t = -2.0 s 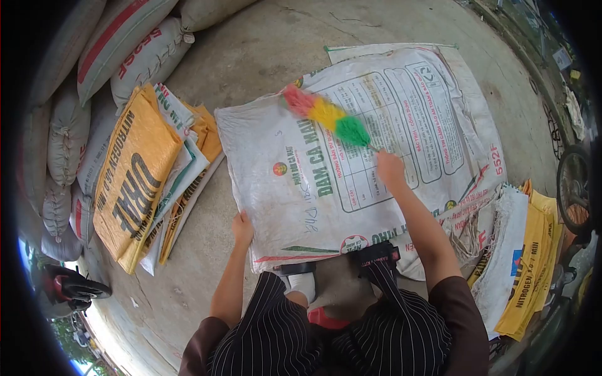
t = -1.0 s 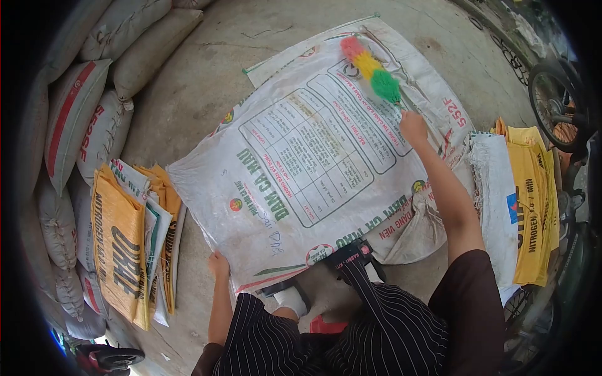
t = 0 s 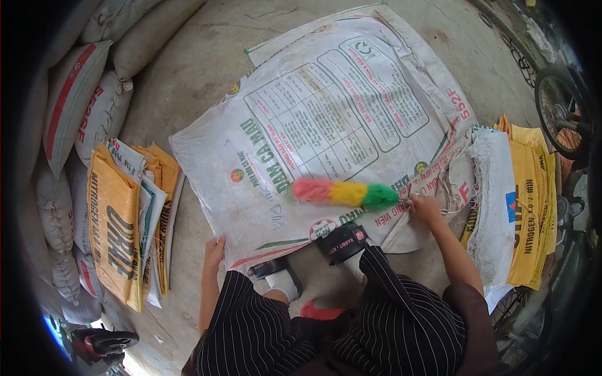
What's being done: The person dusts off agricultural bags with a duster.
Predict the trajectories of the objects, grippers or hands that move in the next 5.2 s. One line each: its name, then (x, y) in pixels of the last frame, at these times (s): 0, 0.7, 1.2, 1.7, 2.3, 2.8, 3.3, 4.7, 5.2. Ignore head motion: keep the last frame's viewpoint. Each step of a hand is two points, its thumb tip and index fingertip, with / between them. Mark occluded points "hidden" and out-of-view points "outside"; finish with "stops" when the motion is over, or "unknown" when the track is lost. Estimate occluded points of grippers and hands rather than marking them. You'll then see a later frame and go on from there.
red, yellow and green duster: (348, 194) (350, 170) (379, 144) (388, 102) (296, 150) (491, 89) (425, 84) (352, 90) (298, 81)
white and green Dam Ca Mau bag: (310, 141) (306, 130) (290, 131) (292, 130) (220, 144) (330, 90) (331, 116) (324, 121) (322, 123)
left hand: (223, 233)/(226, 240) (209, 217)/(208, 218) (189, 225)/(188, 225) (185, 228)/(187, 226) (74, 183)/(88, 142) (435, 98)/(423, 75) (327, 187)/(322, 153) (280, 179)/(280, 179) (277, 178)/(278, 168)
right hand: (411, 201)/(416, 201) (408, 192)/(412, 195) (435, 181)/(436, 186) (409, 164)/(406, 179) (346, 200)/(350, 210) (464, 170)/(441, 164) (419, 153)/(420, 152) (375, 159)/(376, 165) (341, 126)/(345, 131)

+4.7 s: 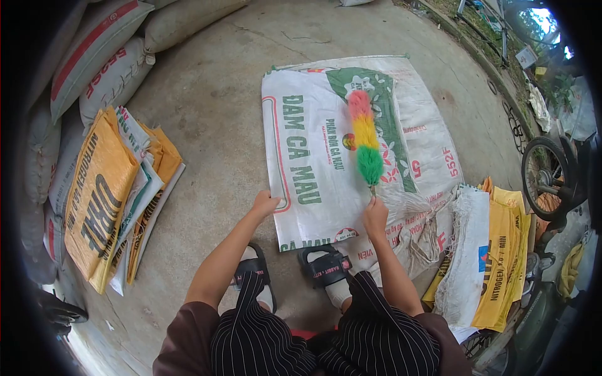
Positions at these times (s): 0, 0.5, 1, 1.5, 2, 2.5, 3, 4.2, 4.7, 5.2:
red, yellow and green duster: (365, 133) (320, 113) (276, 137) (336, 172) (340, 173) (446, 150) (298, 124) (415, 115) (408, 142) (441, 151)
white and green Dam Ca Mau bag: (332, 155) (330, 156) (325, 154) (324, 157) (347, 149) (349, 145) (325, 185) (358, 156) (365, 159) (352, 139)
left hand: (279, 199)/(278, 198) (276, 197)/(279, 188) (274, 195)/(274, 192) (280, 187)/(280, 184) (339, 177)/(334, 160) (374, 182)/(365, 151) (286, 232)/(286, 220) (373, 128)/(350, 103) (350, 159)/(329, 145) (341, 140)/(330, 140)
right hand: (372, 198)/(371, 204) (348, 163)/(350, 169) (323, 175)/(328, 178) (357, 231)/(357, 237) (346, 233)/(347, 235) (420, 215)/(409, 225) (331, 171)/(334, 177) (413, 173)/(403, 188) (414, 201)/(418, 207) (426, 211)/(430, 212)

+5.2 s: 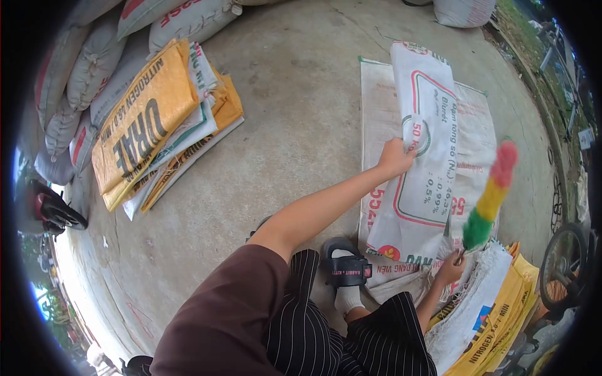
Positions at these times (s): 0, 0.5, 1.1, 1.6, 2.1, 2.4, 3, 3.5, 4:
red, yellow and green duster: (491, 199) (470, 190) (476, 209) (493, 293) (484, 263) (548, 150) (417, 84) (472, 205) (551, 168)
white and green Dam Ca Mau bag: (423, 155) (119, 80) (136, 113) stops
white Dam Phu My bag with blue logo: (470, 305) (470, 305) (470, 305) (470, 305) (481, 312) (492, 302) (384, 177) (379, 176) (402, 176)
left hand: (412, 151)/(401, 148) (97, 112)/(97, 111) (145, 157)/(153, 156) (291, 252)/(290, 248) (301, 264)/(304, 252) (351, 256)/(360, 232) (267, 165)/(266, 157) (265, 177)/(244, 171) (236, 168)/(233, 165)
right hand: (457, 250)/(460, 253) (437, 242)/(437, 245) (445, 268)/(451, 271) (456, 323)/(458, 328) (466, 313)/(464, 315) (499, 240)/(493, 243) (426, 185)/(433, 179) (450, 258)/(456, 262) (529, 222)/(530, 226)

